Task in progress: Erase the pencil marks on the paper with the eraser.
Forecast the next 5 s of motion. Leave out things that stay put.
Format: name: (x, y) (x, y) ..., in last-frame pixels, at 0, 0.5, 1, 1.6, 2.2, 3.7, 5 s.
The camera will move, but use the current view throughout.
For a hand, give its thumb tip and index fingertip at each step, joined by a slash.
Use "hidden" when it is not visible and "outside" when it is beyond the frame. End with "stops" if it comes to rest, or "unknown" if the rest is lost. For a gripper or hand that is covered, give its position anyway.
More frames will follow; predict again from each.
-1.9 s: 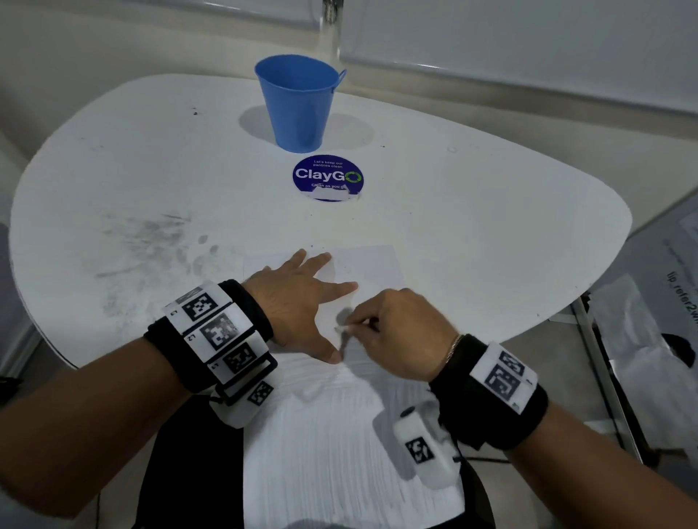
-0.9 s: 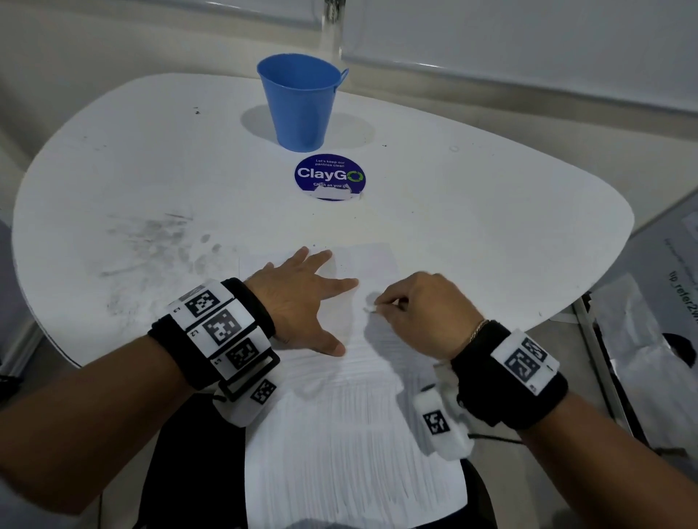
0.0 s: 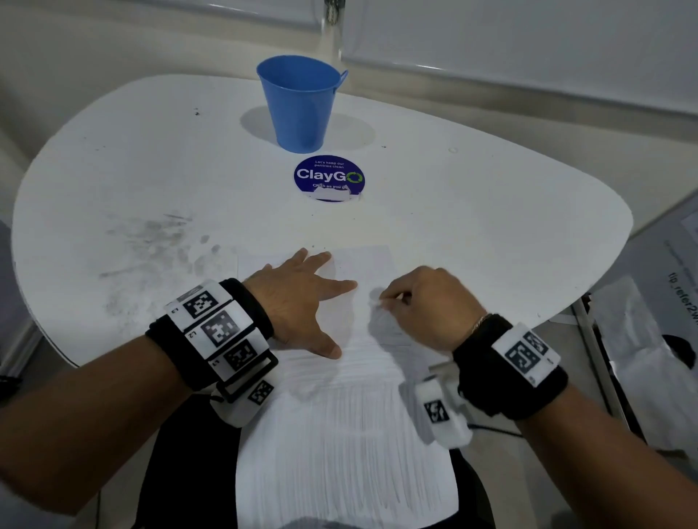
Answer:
small white eraser: (377, 302) (375, 308) (377, 299) (383, 305) (390, 299) (395, 293) (383, 301)
left hand: (343, 352)/(355, 274) (340, 353)/(356, 276) (338, 353)/(365, 280) stops
right hand: (388, 297)/(376, 305) (385, 306)/(378, 315) (385, 296)/(379, 306) (391, 300)/(382, 307) (399, 293)/(390, 301) (403, 289)/(395, 297) (392, 295)/(380, 301)

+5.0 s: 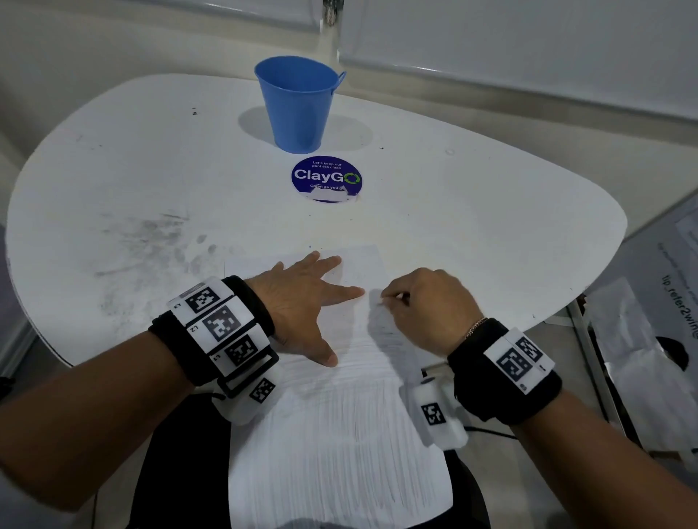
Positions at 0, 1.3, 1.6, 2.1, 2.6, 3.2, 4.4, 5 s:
small white eraser: (380, 301) (352, 321) (355, 325) (371, 303) (370, 319) (378, 315) (372, 308) (374, 320)
left hand: (338, 358)/(363, 282) (337, 360)/(363, 283) (338, 360)/(363, 282) (343, 358)/(363, 280) (342, 358)/(363, 280) (343, 359)/(363, 281) (358, 340)/(364, 276) (351, 350)/(362, 278)
right hand: (389, 296)/(377, 301) (355, 315)/(340, 320) (366, 317)/(358, 327) (380, 299)/(370, 306) (380, 312)/(367, 319) (386, 308)/(375, 315) (378, 304)/(370, 308) (377, 314)/(368, 321)

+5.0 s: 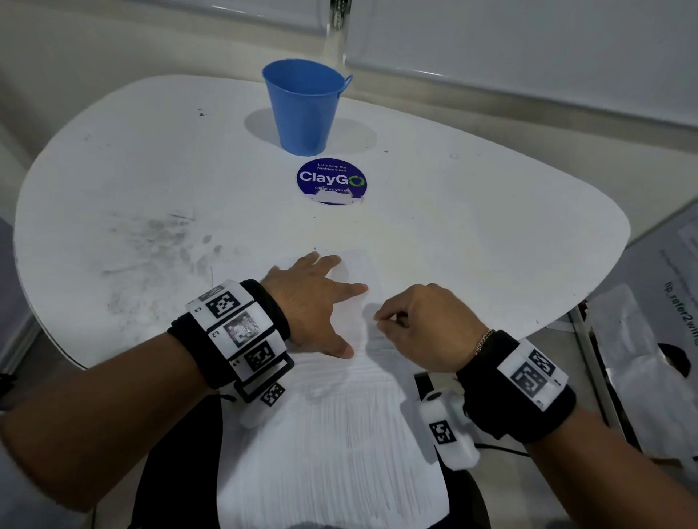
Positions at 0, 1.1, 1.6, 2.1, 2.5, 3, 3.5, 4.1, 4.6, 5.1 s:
small white eraser: (377, 322) (380, 295) (373, 306) (376, 319) (382, 305) (382, 298) (373, 321) (381, 318) (379, 300) (385, 313)
right hand: (381, 316)/(371, 323) (389, 292)/(378, 296) (384, 298)/(374, 303) (386, 312)/(374, 319) (392, 299)/(382, 304) (389, 293)/(380, 300) (378, 315)/(367, 320) (388, 311)/(377, 317) (390, 295)/(379, 299) (393, 304)/(383, 311)

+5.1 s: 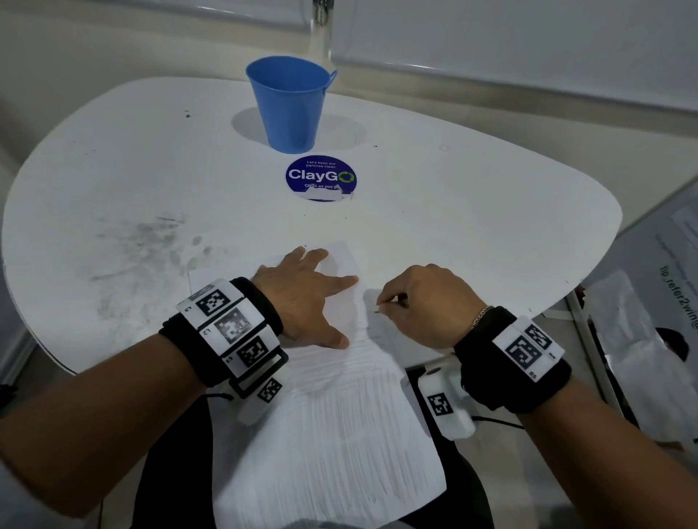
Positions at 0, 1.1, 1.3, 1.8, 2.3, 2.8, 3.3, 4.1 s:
small white eraser: (377, 308) (369, 293) (354, 320) (371, 296) (372, 300) (353, 311) stops
white paper sheet with pencil marks: (311, 385) (311, 385) (311, 385) (311, 385) (311, 385) (310, 384) (311, 385) (335, 346)
left hand: (350, 340)/(355, 270) (350, 339)/(356, 271) (350, 339)/(356, 271) (349, 339)/(355, 270) (349, 339)/(355, 270) (350, 341)/(355, 270) (352, 342)/(356, 271) (312, 321)/(312, 236)
right hand: (384, 298)/(375, 306) (373, 289)/(364, 295) (364, 309)/(353, 319) (382, 293)/(382, 307) (381, 292)/(370, 295) (357, 307)/(342, 310) (357, 306)/(350, 316) (355, 302)/(343, 303)

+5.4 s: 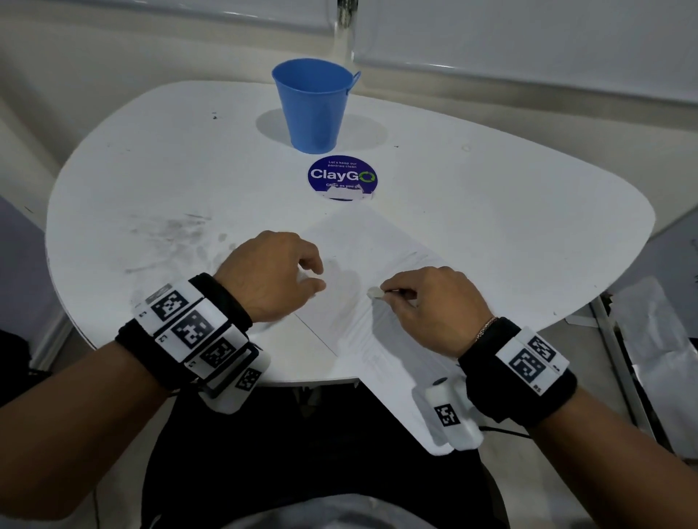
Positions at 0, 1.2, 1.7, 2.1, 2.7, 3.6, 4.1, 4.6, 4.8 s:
small white eraser: (376, 292) (344, 327) (362, 302) (359, 306) (369, 304) (371, 306) (359, 320) (353, 321) (365, 301)
white paper sheet with pencil marks: (390, 316) (406, 315) stops
left hand: (326, 279)/(319, 273) (349, 336)/(341, 273) stops
right hand: (383, 291)/(379, 295) (351, 323)/(341, 325) (367, 299)/(359, 297) (359, 305)/(355, 309) (371, 301)/(364, 305) (375, 302)/(370, 308) (366, 313)/(358, 313) (353, 318)/(353, 327) (367, 297)/(363, 306)

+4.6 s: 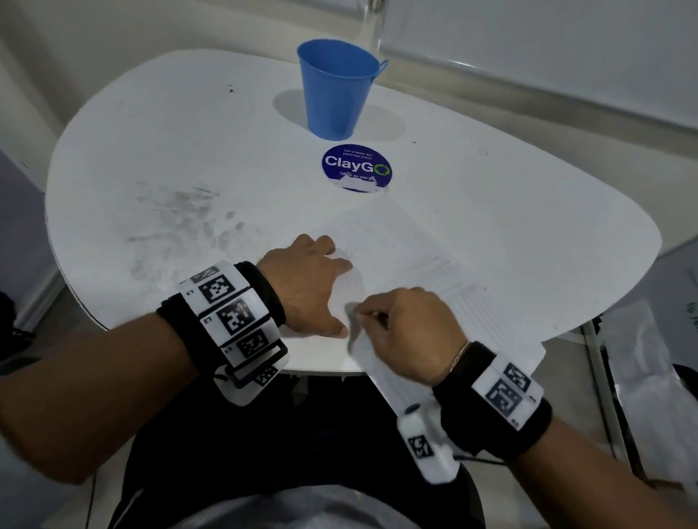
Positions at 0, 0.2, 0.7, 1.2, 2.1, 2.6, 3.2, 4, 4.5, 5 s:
small white eraser: (357, 314) (371, 295) (345, 316) (346, 328) (384, 290) (381, 294) (386, 283) (360, 318) (388, 292) (344, 334)
white paper sheet with pencil marks: (410, 313) (409, 314) (408, 315) (406, 318) (392, 333) (395, 329) (391, 330) (393, 334) stops
left hand: (350, 326)/(349, 262) (348, 327)/(350, 262) (348, 326)/(351, 258) (349, 329)/(351, 259) (348, 340)/(364, 265) (350, 348)/(368, 268) stops
right hand: (357, 311)/(356, 320) (373, 291)/(368, 299) (353, 310)/(341, 308) (353, 319)/(346, 327) (393, 288)/(383, 288) (383, 290)/(376, 295) (394, 279)/(387, 284) (367, 312)/(363, 323) (395, 286)/(387, 296) (350, 330)/(342, 340)

